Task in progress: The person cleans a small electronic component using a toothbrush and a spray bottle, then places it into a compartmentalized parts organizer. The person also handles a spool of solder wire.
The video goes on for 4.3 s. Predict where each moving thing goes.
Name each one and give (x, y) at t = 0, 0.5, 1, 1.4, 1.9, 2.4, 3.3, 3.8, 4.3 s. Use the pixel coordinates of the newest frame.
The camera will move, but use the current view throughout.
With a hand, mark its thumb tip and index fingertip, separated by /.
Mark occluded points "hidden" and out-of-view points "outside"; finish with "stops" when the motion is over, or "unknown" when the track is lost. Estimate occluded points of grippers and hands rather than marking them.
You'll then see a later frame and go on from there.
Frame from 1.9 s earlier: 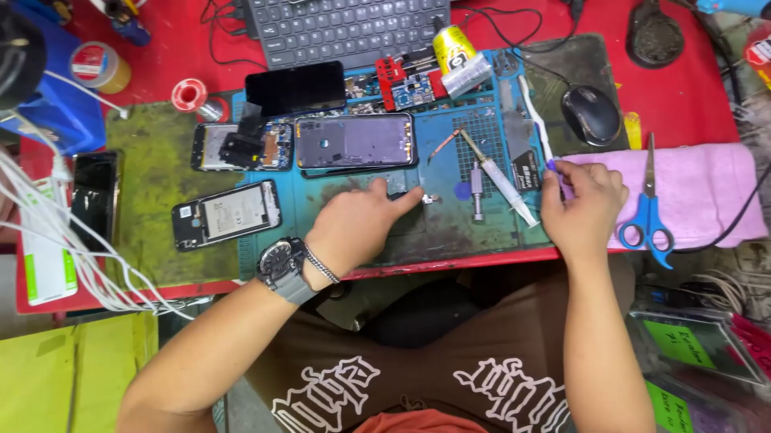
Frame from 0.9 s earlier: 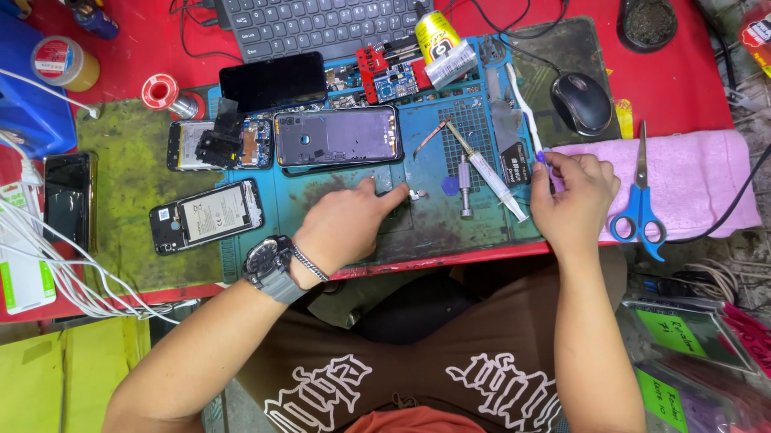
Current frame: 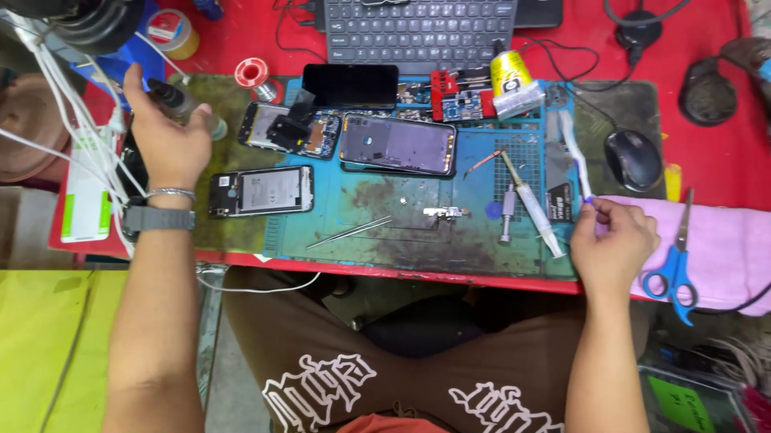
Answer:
white and purple toothbrush: (582, 171) (651, 191) (471, 246) (453, 243) (453, 240) (450, 243) (458, 237) stops
left hand: (204, 106)/(138, 66) (214, 147)/(184, 129) (418, 224)/(421, 204) stops
right hand: (589, 207)/(594, 204) (653, 250)/(658, 238) (486, 290)/(492, 257) (478, 291)/(465, 255) (474, 287)/(463, 251) (456, 296)/(458, 255) (465, 282)/(467, 249) stops

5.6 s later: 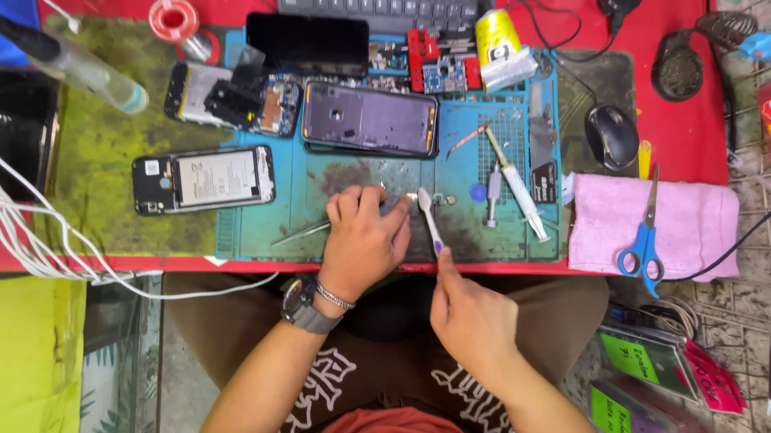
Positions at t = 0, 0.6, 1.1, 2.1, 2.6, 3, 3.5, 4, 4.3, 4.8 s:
white and purple toothbrush: (435, 236) (444, 222) (448, 224) (467, 233) (471, 250) (465, 253) (414, 234) (415, 228) (401, 241) (410, 241)
small narrow circuit board: (430, 198) (429, 197) (429, 197) (425, 197) (426, 194) (396, 205) stops
left hand: (401, 219)/(406, 199) (400, 219)/(405, 200) (402, 220)/(405, 200) (405, 217)/(406, 203) (403, 204)/(405, 202) (373, 215)/(368, 216) (374, 220)/(371, 216) stops
right hand: (443, 283)/(444, 247) (450, 266)/(452, 234) (455, 267)/(457, 237) (474, 277)/(477, 247) (475, 292)/(479, 262) (474, 291)/(475, 262) (427, 270)/(418, 250) (424, 266)/(419, 242) (413, 278)/(405, 253) (424, 278)/(417, 250)

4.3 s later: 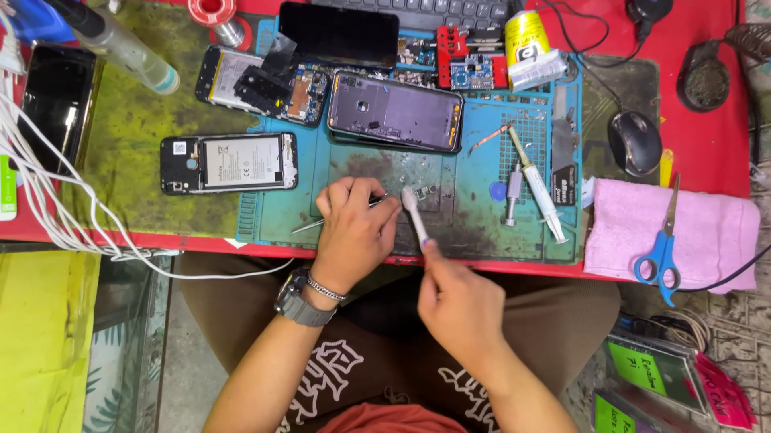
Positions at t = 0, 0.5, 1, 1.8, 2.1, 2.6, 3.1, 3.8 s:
white and purple toothbrush: (422, 232) (432, 233) (424, 235) (430, 232) (445, 228) (433, 237) (631, 198) (645, 223)
clear spray bottle with black nozzle: (127, 49) (127, 49) (127, 49) (127, 49) (127, 49) (127, 49) (127, 49) (109, 50)
left hand: (397, 211)/(395, 211) (394, 210)/(397, 207) (396, 210)/(396, 209) (397, 210)/(397, 210) (397, 209)/(395, 210) (398, 210)/(397, 209) (394, 215)/(395, 210) (143, 57)/(112, 45)
right hand: (431, 270)/(425, 245) (442, 271)/(437, 242) (435, 270)/(426, 248) (443, 260)/(436, 239) (451, 262)/(446, 240) (439, 270)/(431, 250) (628, 236)/(642, 212) (631, 248)/(668, 234)

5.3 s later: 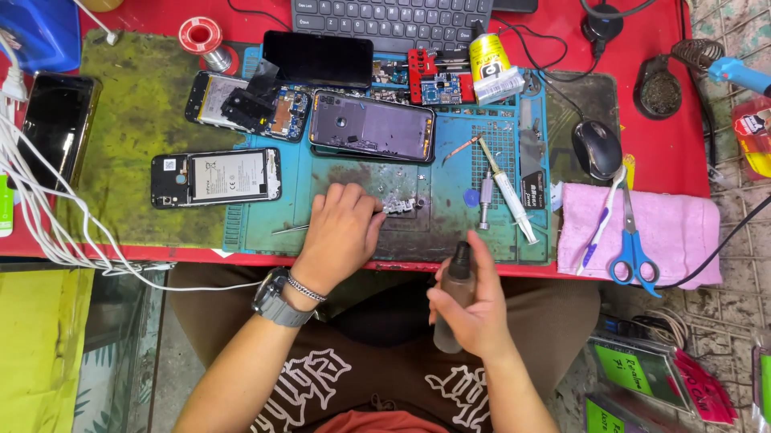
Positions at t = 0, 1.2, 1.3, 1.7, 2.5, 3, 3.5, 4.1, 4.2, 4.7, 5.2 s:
clear spray bottle with black nozzle: (455, 298) (438, 284) (438, 284) (446, 287) (452, 286) (455, 282) (448, 284) (418, 300) (412, 302) (105, 60) (102, 57)
small narrow circuit board: (400, 208) (415, 252) (415, 252) (425, 250) (437, 239) (439, 252) (421, 228) (397, 215) stops
left hand: (380, 217)/(375, 211) (419, 249)/(418, 243) (421, 250)/(423, 237) (421, 250)/(423, 245) (419, 258)/(425, 254) (427, 266)/(433, 262) (404, 240)/(412, 232) (423, 317)/(415, 295) (415, 318)/(408, 296) (107, 52)/(89, 68) (100, 81)/(76, 80)
right hand: (434, 290)/(469, 234) (417, 284)/(443, 236) (414, 285)/(438, 243) (425, 283)/(452, 241) (429, 287)/(463, 241) (432, 282)/(464, 237) (425, 284)/(454, 238) (403, 315)/(445, 245) (394, 320)/(441, 249) (493, 293)/(536, 251) (592, 227)/(612, 218)

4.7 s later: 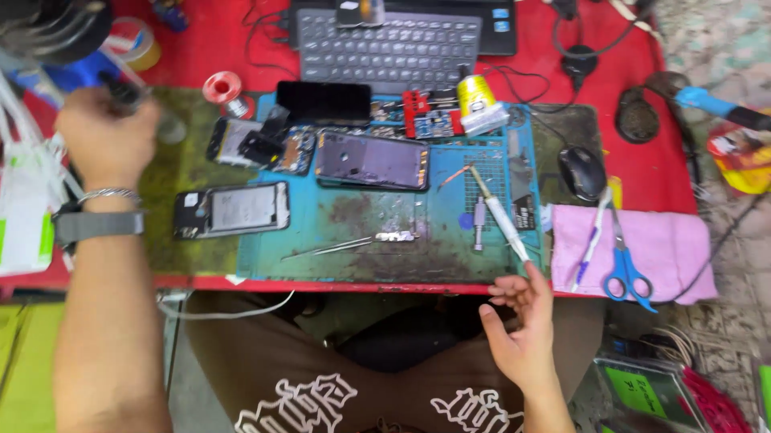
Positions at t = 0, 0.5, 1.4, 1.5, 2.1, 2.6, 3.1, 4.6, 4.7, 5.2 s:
white and purple toothbrush: (593, 237) (594, 233) (403, 264) (404, 260) (406, 254) (404, 260) (408, 259) (407, 250) (407, 254) (405, 257)
left hand: (145, 105)/(129, 118) (138, 128)/(119, 128) (381, 239)/(378, 234) stops
right hand: (489, 308)/(526, 266) (582, 244)/(601, 235) (422, 299)/(410, 273) (421, 294)/(409, 267) (415, 287)/(406, 268) (413, 299)/(407, 271) (414, 296)/(411, 267) (414, 287)/(409, 258) (417, 288)/(410, 261) (415, 294)/(409, 266)

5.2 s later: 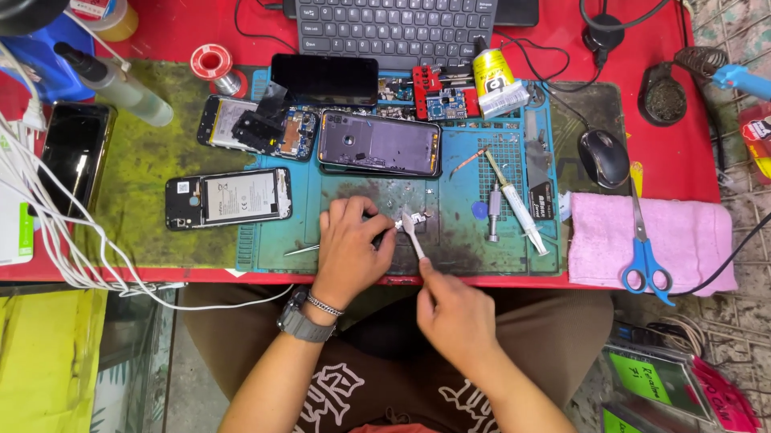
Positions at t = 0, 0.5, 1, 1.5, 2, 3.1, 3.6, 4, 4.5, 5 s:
white and purple toothbrush: (419, 253) (429, 241) (414, 263) (451, 237) (423, 247) (411, 246) (412, 250) (412, 249) (412, 245) (411, 252)
right hand: (428, 290)/(422, 260) (436, 269)/(426, 251) (423, 295)/(410, 276) (459, 274)/(452, 250) (429, 273)/(422, 256) (415, 278)/(408, 259) (418, 280)/(408, 262) (416, 284)/(408, 262) (422, 275)/(413, 254) (417, 289)/(413, 263)

